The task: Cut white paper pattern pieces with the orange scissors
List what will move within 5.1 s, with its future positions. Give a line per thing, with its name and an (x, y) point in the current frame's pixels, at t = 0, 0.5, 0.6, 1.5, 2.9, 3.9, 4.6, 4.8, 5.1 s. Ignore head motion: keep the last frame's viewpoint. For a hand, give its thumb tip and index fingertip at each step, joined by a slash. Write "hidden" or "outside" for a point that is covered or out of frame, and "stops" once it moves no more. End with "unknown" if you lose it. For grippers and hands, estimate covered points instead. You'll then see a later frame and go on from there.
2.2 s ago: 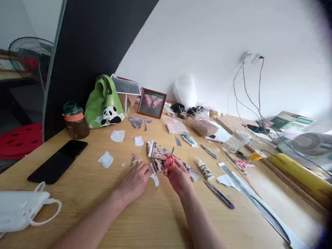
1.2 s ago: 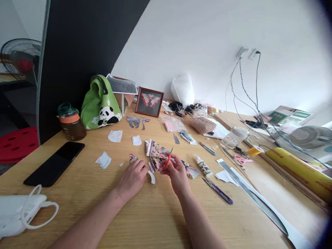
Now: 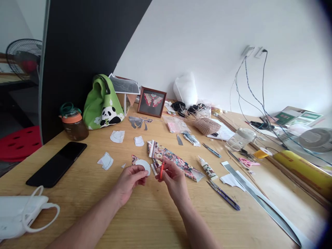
orange-handled scissors: (162, 169) (148, 179) (148, 180) (152, 177) (148, 181) (145, 182) stops
curved white paper pattern piece: (144, 164) (133, 159) (132, 159) (136, 162) (134, 160) stops
left hand: (150, 172)/(147, 174) (141, 165)/(138, 164) (140, 164)/(137, 164) (145, 169)/(143, 170) (142, 166)/(140, 168) stops
right hand: (158, 169)/(160, 161) (142, 183)/(147, 182) (143, 183)/(145, 182) (151, 179)/(149, 178) (145, 180)/(148, 187) (142, 183)/(145, 188) stops

